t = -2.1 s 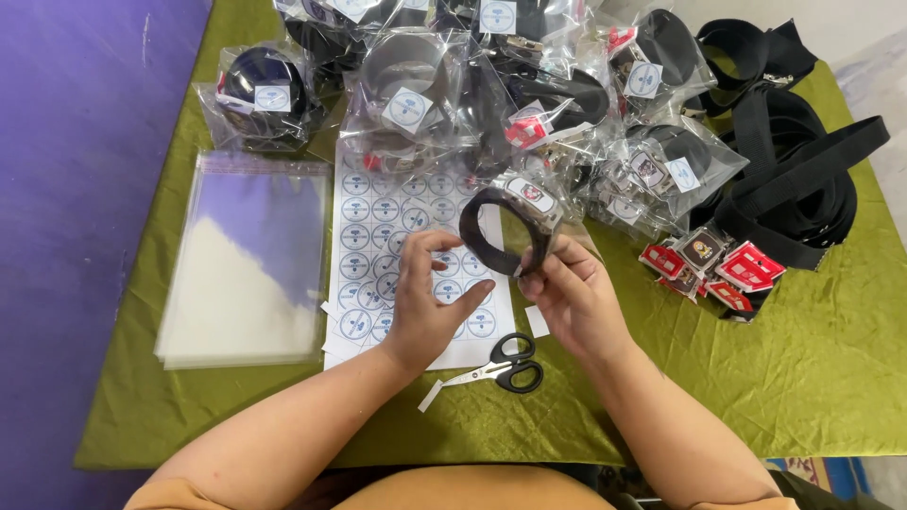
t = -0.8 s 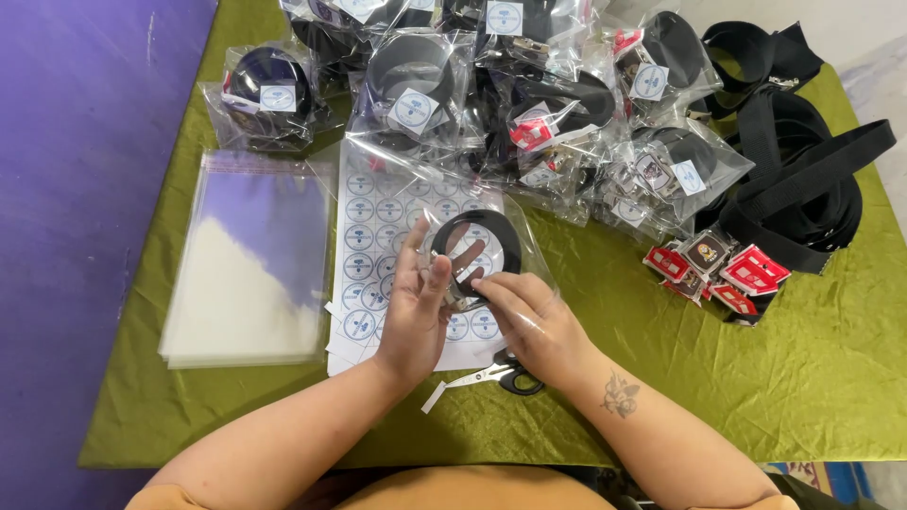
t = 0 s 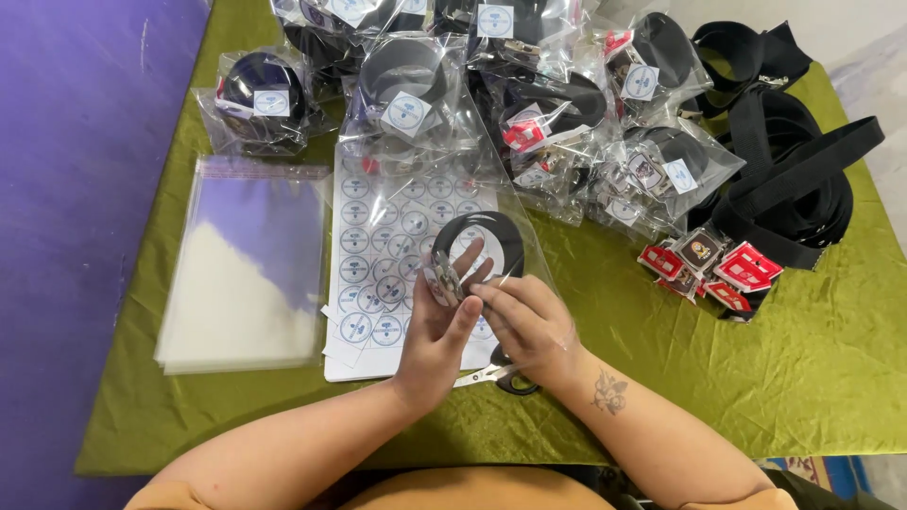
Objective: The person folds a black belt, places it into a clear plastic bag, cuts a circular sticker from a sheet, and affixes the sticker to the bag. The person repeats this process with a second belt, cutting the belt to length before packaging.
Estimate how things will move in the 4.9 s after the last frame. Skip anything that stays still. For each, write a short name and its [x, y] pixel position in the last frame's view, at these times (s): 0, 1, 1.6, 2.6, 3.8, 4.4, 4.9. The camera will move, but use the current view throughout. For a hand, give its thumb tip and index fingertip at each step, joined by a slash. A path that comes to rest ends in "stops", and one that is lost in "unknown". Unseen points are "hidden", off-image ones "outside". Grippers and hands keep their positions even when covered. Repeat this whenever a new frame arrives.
coiled black belt with metal buckle: [478, 255] [484, 248] [481, 239] [477, 254] [457, 245] stops
clear plastic bag: [461, 244] [506, 278] [510, 275] [518, 269] [543, 274] [540, 267] [540, 267]
left hand: [476, 305]/[444, 243] [496, 306]/[483, 257] [418, 251]/[440, 215] [439, 237]/[463, 237] [426, 263]/[412, 254] [406, 292]/[382, 266] [380, 270]/[383, 259]
right hand: [482, 304]/[477, 290] [491, 290]/[482, 274] [492, 281]/[487, 266] [497, 291]/[487, 279] [546, 289]/[537, 255] [533, 365]/[529, 357] [516, 379]/[519, 361]

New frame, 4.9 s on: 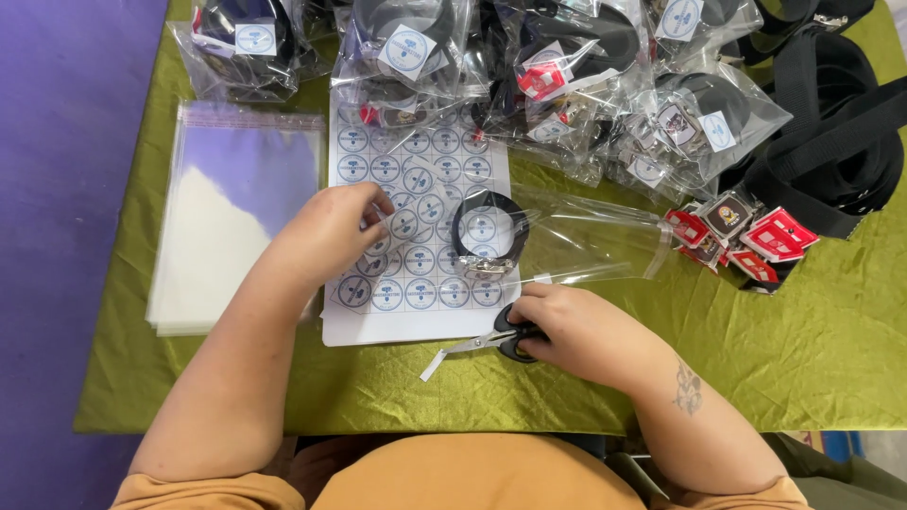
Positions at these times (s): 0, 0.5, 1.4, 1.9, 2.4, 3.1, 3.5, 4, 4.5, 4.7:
black-handled scissors: [505, 336] [528, 285] [584, 221] [487, 290] [494, 286] stops
strip of round logo stickers: [391, 229] [407, 169] [456, 224] [438, 219] [460, 234] stops
left hand: [382, 229]/[385, 218] [443, 190]/[440, 211] [472, 237]/[475, 226] [454, 226]/[443, 228] [475, 246]/[481, 263] [473, 244]/[480, 263] [474, 241]/[476, 264] [473, 239]/[458, 277] [470, 239]/[472, 250] [473, 243]/[474, 255]
right hand: [523, 347]/[527, 329] [515, 323]/[515, 297] [553, 247]/[553, 235] [487, 337]/[462, 302] [490, 324]/[470, 293] [489, 320]/[475, 296] [489, 321]/[475, 299] [485, 317]/[477, 301] stops

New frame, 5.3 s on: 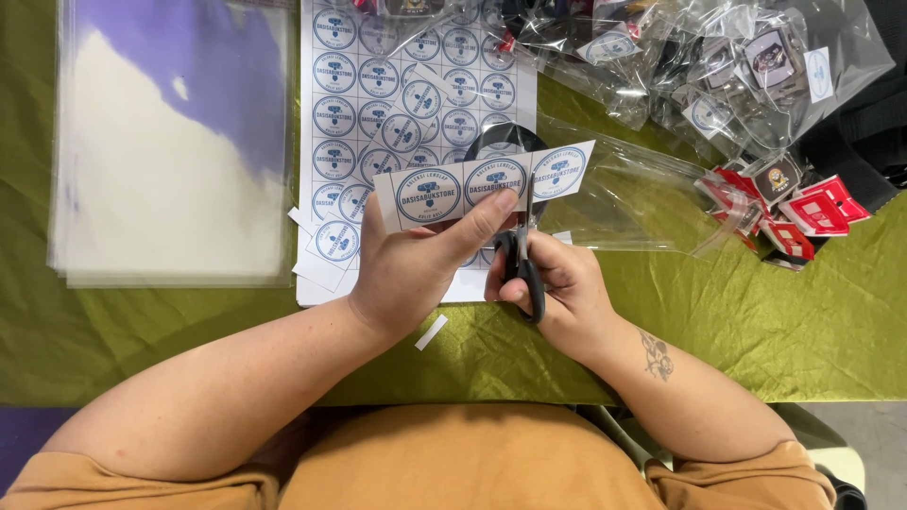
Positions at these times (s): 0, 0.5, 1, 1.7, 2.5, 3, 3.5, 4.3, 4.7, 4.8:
black-handled scissors: [522, 246] [521, 246] [521, 246] [524, 244] [525, 242] [531, 234] [486, 292] [487, 303] stops
strip of round logo stickers: [486, 186] [484, 188] [481, 191] [463, 196] [462, 196] [393, 96] [390, 94] [424, 101] stops
single round logo sticker: hidden hidden hidden [565, 183] [565, 183] [565, 183] [565, 183] [465, 153] [549, 216] [575, 200]
left hand: [504, 196]/[506, 200] [505, 205]/[511, 210] [510, 202]/[508, 217] [514, 204]/[511, 212] [508, 211]/[508, 182] [465, 98]/[468, 123] [375, 135]/[322, 95] [441, 170]/[444, 131] [522, 223]/[536, 180] [533, 230]/[546, 165]
right hand: [511, 292]/[497, 280] [510, 291]/[502, 286] [511, 295]/[498, 288] [512, 286]/[501, 288] [500, 276]/[501, 279] [499, 267]/[504, 253] [513, 317]/[519, 284] [503, 282]/[510, 268] [552, 227]/[571, 189] [585, 208]/[602, 182]

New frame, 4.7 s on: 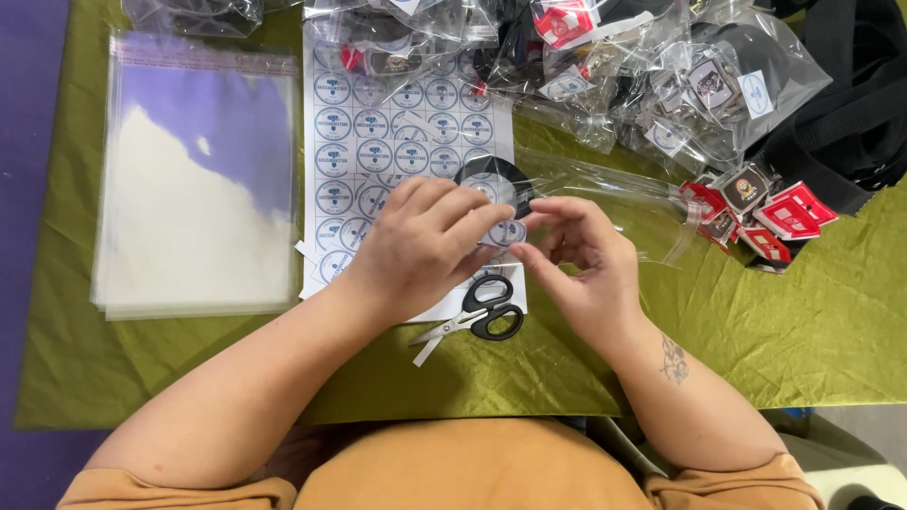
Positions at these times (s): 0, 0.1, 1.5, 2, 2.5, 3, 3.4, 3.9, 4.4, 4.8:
clear plastic bag: [574, 198] [574, 198] [574, 198] [570, 211] [561, 213] [553, 220] [554, 223] [556, 227] [564, 223] [566, 212]
single round logo sticker: [503, 232] [529, 218] [622, 202] [660, 234] [591, 231] [533, 240] [507, 250] [494, 249] [491, 255] [497, 259]
left hand: [495, 243]/[502, 204] [504, 248]/[507, 190] [496, 232]/[494, 211] [451, 199]/[446, 172] [454, 217]/[448, 180] [467, 237]/[455, 184] [468, 241]/[457, 185] [469, 240]/[458, 185] [476, 245]/[460, 176] [486, 254]/[466, 153]
right hand: [522, 244]/[534, 210] [549, 226]/[560, 202] [629, 210]/[648, 201] [673, 233]/[664, 244] [598, 232]/[591, 229] [544, 238]/[540, 228] [519, 240]/[518, 239] [519, 246]/[512, 232] [572, 230]/[552, 224] [705, 209]/[682, 211]

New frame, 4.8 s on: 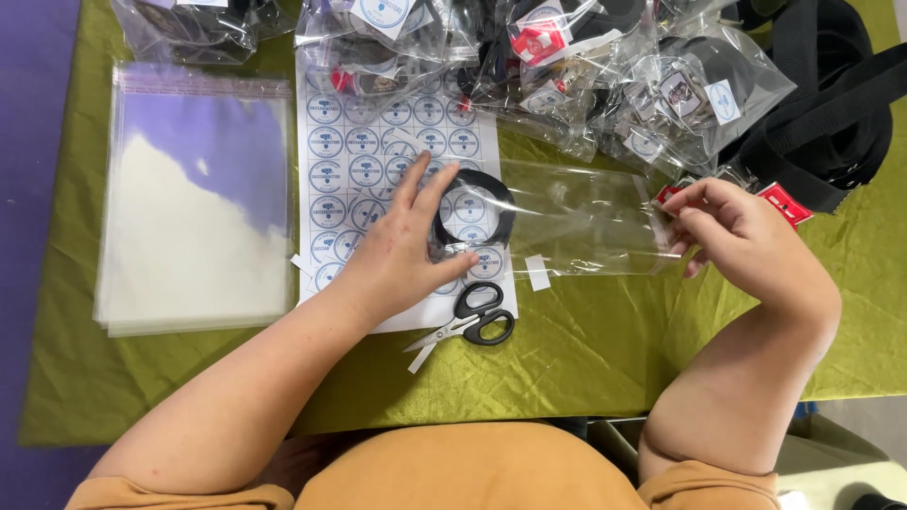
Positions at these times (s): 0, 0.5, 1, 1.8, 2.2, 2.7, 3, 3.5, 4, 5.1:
coiled black belt with metal buckle: [473, 211] [473, 211] [465, 236] [466, 232] [472, 226] [466, 227] [469, 223] [482, 201] stops
clear plastic bag: [553, 218] [549, 217] [529, 203] [532, 180] [518, 143] [506, 141] [505, 139] [505, 147] [504, 136] [485, 201]
single round logo sticker: [485, 262] [487, 261] [493, 269] [516, 263] [532, 239] [520, 240] [525, 234] hidden hidden [532, 236]
left hand: [477, 260]/[455, 165] [483, 228]/[456, 150] [460, 199]/[426, 204] [428, 221]/[446, 167] [456, 191]/[458, 179] [433, 173]/[439, 177] [429, 173]/[436, 177] [423, 166]/[423, 165] [416, 181]/[408, 155] [451, 200]/[441, 166]
right hand: [684, 211]/[664, 214] [646, 227]/[666, 198] [612, 251]/[633, 265] [554, 228]/[544, 224] [560, 197]/[560, 193] [547, 209]/[556, 176] [555, 198]/[557, 193] [568, 193]/[583, 177] [577, 211]/[591, 193] [536, 232]/[549, 204]

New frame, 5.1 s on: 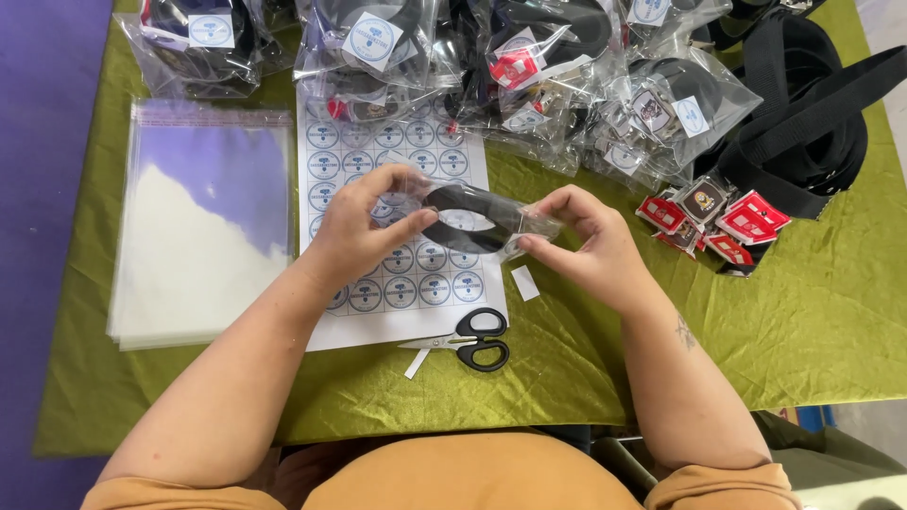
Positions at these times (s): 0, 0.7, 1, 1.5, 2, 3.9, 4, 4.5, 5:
coiled black belt with metal buckle: [472, 218] [469, 189] [486, 210] [483, 203] [488, 193] hidden hidden hidden hidden
clear plastic bag: [472, 215] [468, 173] [486, 202] [486, 198] [491, 189] hidden hidden hidden hidden
left hand: [437, 215]/[428, 184] [448, 218]/[453, 195] [452, 227]/[449, 203] [450, 224]/[447, 197] [455, 224]/[449, 193] outside outside outside unknown
right hand: [519, 242]/[531, 216] [528, 216]/[536, 182] [526, 218]/[533, 175] [514, 226]/[523, 175] [521, 218]/[538, 159] [474, 234]/[471, 202] stops

